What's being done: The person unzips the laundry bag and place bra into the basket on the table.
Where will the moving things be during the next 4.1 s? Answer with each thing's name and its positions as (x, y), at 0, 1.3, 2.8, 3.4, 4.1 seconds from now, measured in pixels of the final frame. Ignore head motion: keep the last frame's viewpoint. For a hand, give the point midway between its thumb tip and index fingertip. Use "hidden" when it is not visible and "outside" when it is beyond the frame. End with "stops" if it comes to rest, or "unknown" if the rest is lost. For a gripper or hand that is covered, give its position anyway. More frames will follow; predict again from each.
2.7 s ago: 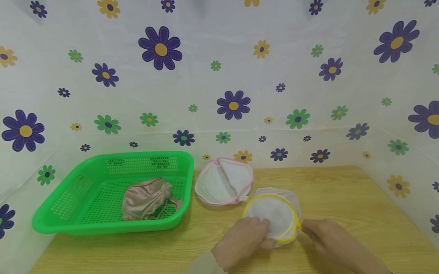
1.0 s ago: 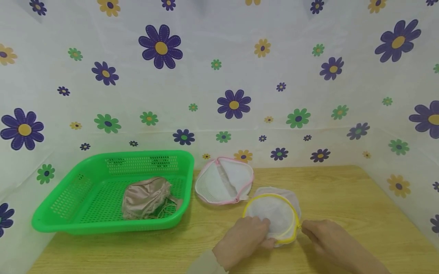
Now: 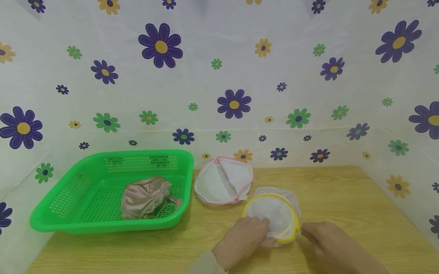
left hand: (256, 230) (259, 237) (258, 222) stops
right hand: (293, 232) (296, 225) (295, 223) (293, 224) (294, 227)

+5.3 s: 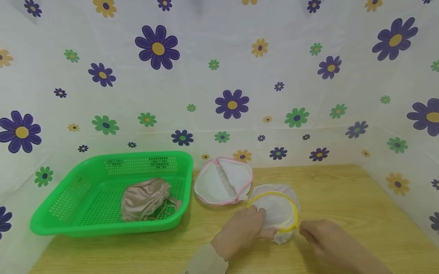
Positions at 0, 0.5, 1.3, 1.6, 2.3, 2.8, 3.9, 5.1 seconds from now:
left hand: (257, 221) (259, 222) (260, 230) (259, 228) stops
right hand: (294, 231) (293, 228) (295, 223) (297, 222) (296, 225) (296, 226) (296, 227) (295, 232)

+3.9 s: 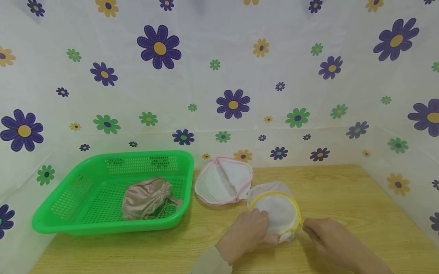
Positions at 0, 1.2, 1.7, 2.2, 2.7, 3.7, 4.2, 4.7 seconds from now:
left hand: (258, 225) (259, 225) (258, 225) (258, 228) (259, 229) (259, 227) (249, 235) (238, 219)
right hand: (297, 227) (295, 232) (288, 237) (291, 235) (296, 227) (290, 241) (292, 229) (292, 222)

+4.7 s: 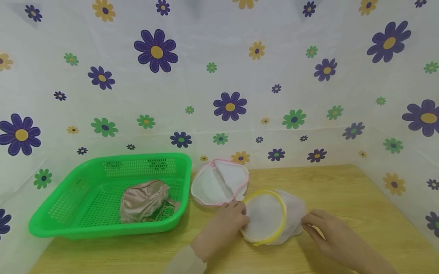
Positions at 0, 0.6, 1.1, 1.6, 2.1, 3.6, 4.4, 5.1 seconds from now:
white mesh laundry bag with yellow trim: (274, 217) (273, 216) (283, 215) (287, 210) (287, 209) (284, 219) stops
beige satin bra: hidden hidden (288, 204) (288, 204) (288, 204) (296, 209) (294, 207) (303, 204)
left hand: (235, 220) (261, 229) (251, 214) (251, 215) (247, 241) (242, 239) (244, 238) (244, 234)
right hand: (290, 223) (277, 226) (284, 225) (298, 219) (305, 213) (288, 213) (286, 209) (294, 204)

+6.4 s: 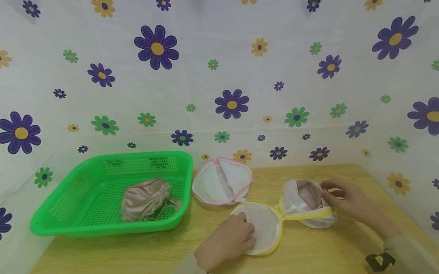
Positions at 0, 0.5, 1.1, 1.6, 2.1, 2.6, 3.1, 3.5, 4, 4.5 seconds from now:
white mesh laundry bag with yellow trim: (287, 214) (286, 214) (287, 210) (285, 214) (288, 215) (304, 195) (306, 193) stops
beige satin bra: (311, 195) (311, 194) (326, 192) (330, 194) (330, 200) (347, 188) (349, 181) (350, 168) (337, 159) (312, 154)
left hand: (241, 233) (241, 233) (240, 233) (240, 231) (241, 223) (182, 217) (147, 220) stops
right hand: (307, 187) (304, 185) (322, 180) (334, 186) (335, 190) (351, 184) (354, 178) (356, 169) (342, 162) (316, 157)

